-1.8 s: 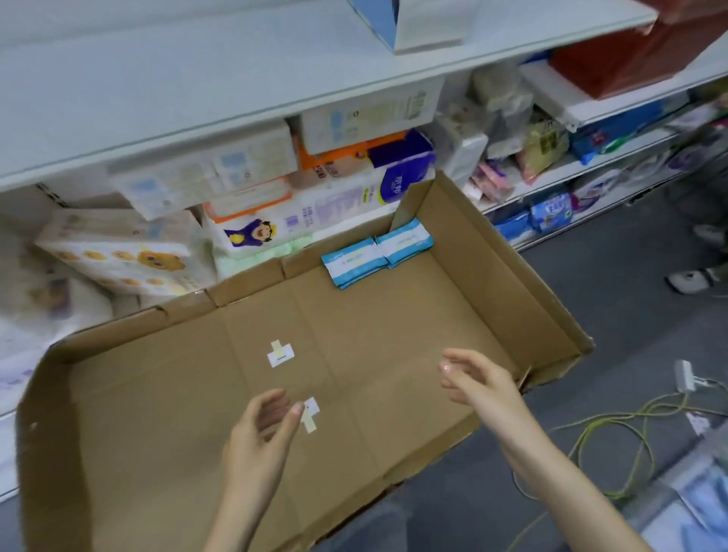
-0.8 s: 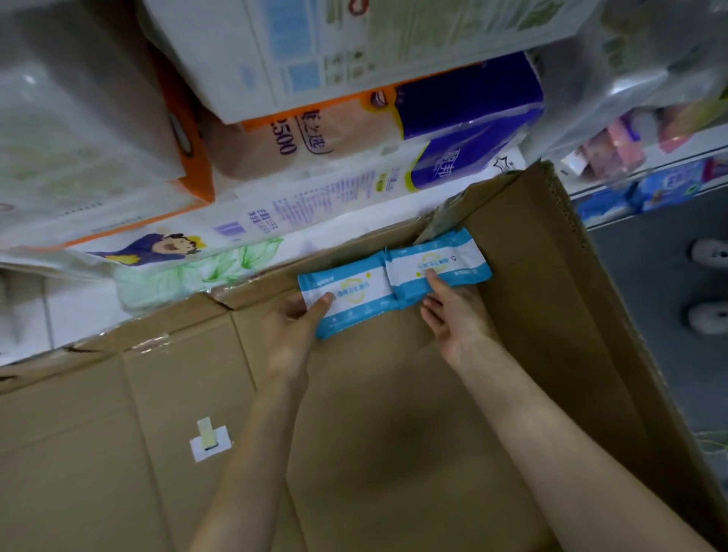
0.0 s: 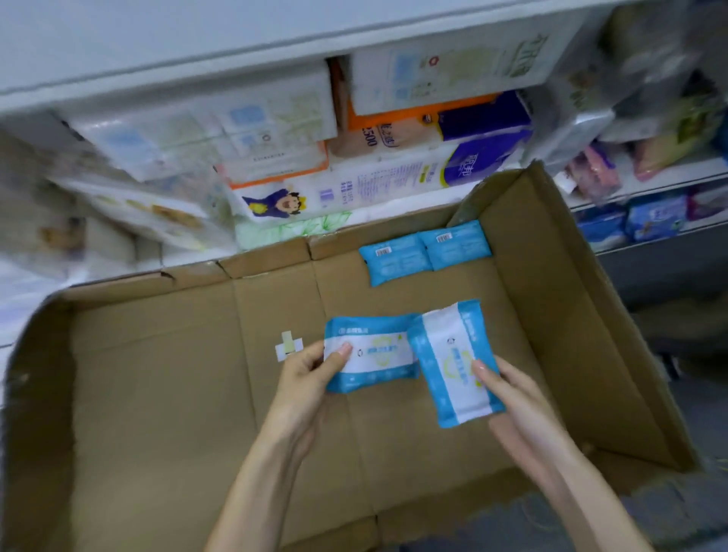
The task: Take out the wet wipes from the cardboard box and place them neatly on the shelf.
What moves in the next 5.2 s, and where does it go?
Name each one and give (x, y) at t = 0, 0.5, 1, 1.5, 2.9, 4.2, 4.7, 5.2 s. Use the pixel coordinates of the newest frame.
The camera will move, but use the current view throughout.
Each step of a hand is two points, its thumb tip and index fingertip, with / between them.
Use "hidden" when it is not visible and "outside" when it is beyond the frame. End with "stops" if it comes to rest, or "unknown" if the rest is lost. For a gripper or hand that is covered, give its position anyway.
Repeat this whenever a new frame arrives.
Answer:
teal wet wipes pack: (371, 352) outside outside hidden outside outside stops
teal wet wipes pack: (457, 363) outside outside hidden outside hidden hidden hidden
left hand: (351, 347)/(361, 345) outside outside unknown
right hand: (467, 363)/(453, 358) outside outside unknown

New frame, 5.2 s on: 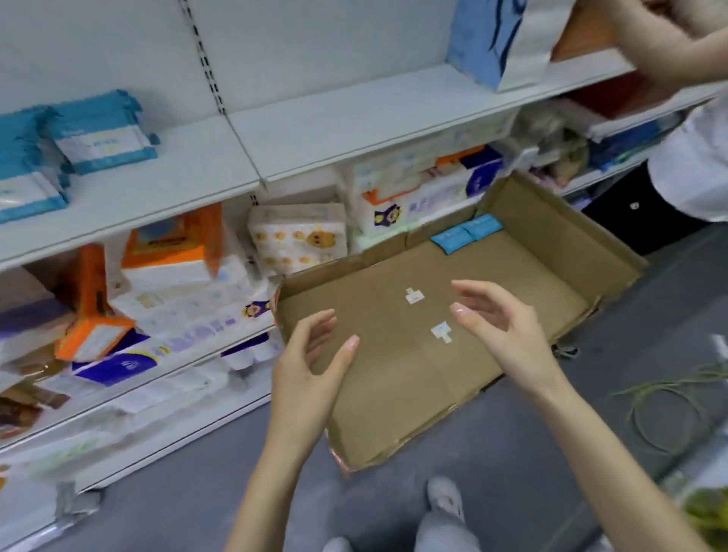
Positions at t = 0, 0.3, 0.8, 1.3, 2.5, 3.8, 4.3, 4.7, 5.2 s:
teal wet wipes pack: (453, 239) (453, 239) (453, 239) (455, 235) (552, 291) outside outside outside outside
teal wet wipes pack: (482, 226) (482, 226) (482, 226) (478, 226) (599, 266) outside outside (2, 283) (40, 211)
left hand: (356, 341)/(342, 315) (487, 286)/(475, 272) (475, 289)/(464, 285) (455, 237)/(442, 229) (567, 288)/(553, 277) outside outside outside outside
right hand: (451, 309)/(448, 286) (579, 275)/(577, 259) (542, 266)/(536, 261) (479, 226)/(475, 216) (603, 277)/(572, 262) outside/(176, 472) (51, 386)/(32, 385) (38, 299)/(53, 267) (98, 209)/(101, 209)

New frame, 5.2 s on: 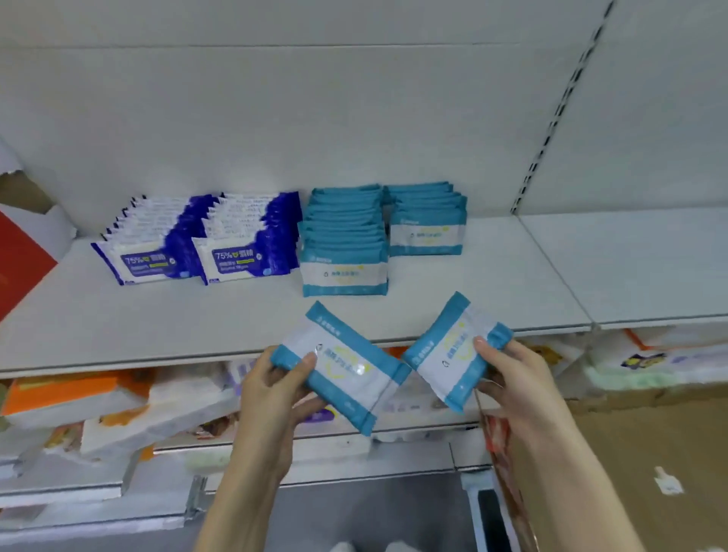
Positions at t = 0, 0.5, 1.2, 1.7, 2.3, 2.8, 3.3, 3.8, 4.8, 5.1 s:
teal wet wipes pack: (340, 365) (353, 289) (419, 268) (438, 247) (435, 240) (435, 240) hidden hidden hidden hidden
teal wet wipes pack: (457, 351) (454, 248) (447, 212) (447, 212) hidden hidden hidden hidden hidden hidden
pair of teal wet wipes packs: (345, 273) (345, 273) (345, 273) (345, 273) (343, 274) (350, 285) (429, 259) (426, 256) (425, 257) (420, 258)
left hand: (315, 357)/(308, 348) (349, 311)/(339, 287) (407, 281)/(405, 257) (369, 265)/(347, 228) (330, 274)/(306, 242) (341, 291)/(313, 263) (351, 280)/(343, 221) (357, 275)/(343, 219) (433, 259)/(417, 193) (424, 261)/(411, 192)
right hand: (474, 341)/(467, 336) (455, 268)/(465, 253) (459, 254)/(460, 240) (440, 256)/(464, 244) (371, 287)/(390, 255) (360, 289)/(383, 269) (438, 263)/(459, 235) (431, 267)/(444, 208) (470, 179)/(439, 198) (461, 187)/(428, 198)

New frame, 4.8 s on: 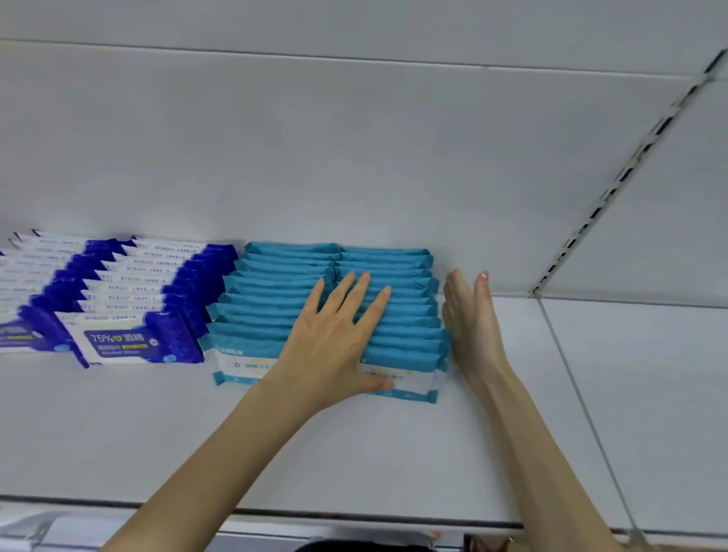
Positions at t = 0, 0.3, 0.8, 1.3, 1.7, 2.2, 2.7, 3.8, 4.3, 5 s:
pair of teal wet wipes packs: (389, 374) (384, 374) (368, 376) (358, 375) (359, 375) (342, 368) (359, 370) (366, 372) (369, 370) (385, 375)
left hand: (401, 377)/(390, 277) (388, 376)/(382, 273) (369, 374)/(361, 275) (361, 373)/(360, 279) (358, 375)/(355, 287) (233, 385)/(209, 279) (354, 393)/(334, 289) (356, 374)/(344, 287) (356, 372)/(343, 286) (221, 387)/(228, 273)
right hand: (472, 265)/(431, 271) (458, 271)/(415, 270) (425, 268)/(375, 272) (368, 390)/(370, 313) (366, 380)/(377, 303) (344, 387)/(358, 296) (331, 319)/(343, 253) (432, 292)/(402, 297) (429, 290)/(390, 287) (236, 410)/(248, 290)

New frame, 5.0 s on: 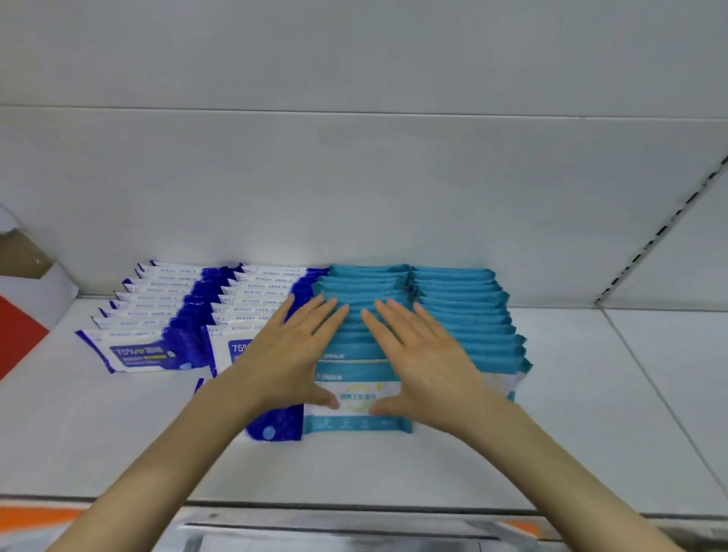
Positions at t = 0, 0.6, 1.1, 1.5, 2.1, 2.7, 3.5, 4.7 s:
blue and white alcohol wipes pack: (268, 419) (268, 419) (268, 419) (268, 419) (268, 419) (268, 419) (233, 380) (263, 345)
left hand: (348, 396)/(347, 293) (346, 381)/(350, 296) (349, 372)/(356, 273) (358, 371)/(365, 273) (352, 380)/(366, 291) (345, 360)/(348, 277) (215, 400)/(198, 333) (254, 367)/(264, 275)
right hand: (368, 416)/(368, 308) (368, 387)/(368, 295) (365, 373)/(359, 276) (372, 376)/(367, 276) (392, 405)/(394, 314) (389, 413)/(394, 312) (263, 402)/(266, 367) (283, 339)/(283, 260)

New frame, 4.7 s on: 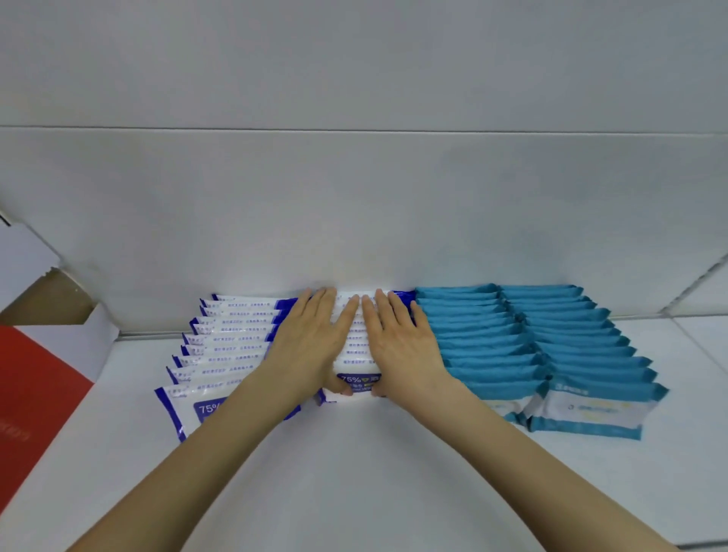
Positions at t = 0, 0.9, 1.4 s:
blue and white alcohol wipes pack: (358, 384) (382, 390) (382, 390)
left hand: (346, 409)/(339, 304) (221, 432)/(175, 332) (248, 413)/(239, 331)
right hand: (370, 374)/(368, 287) (240, 427)/(230, 317) (258, 388)/(254, 299)

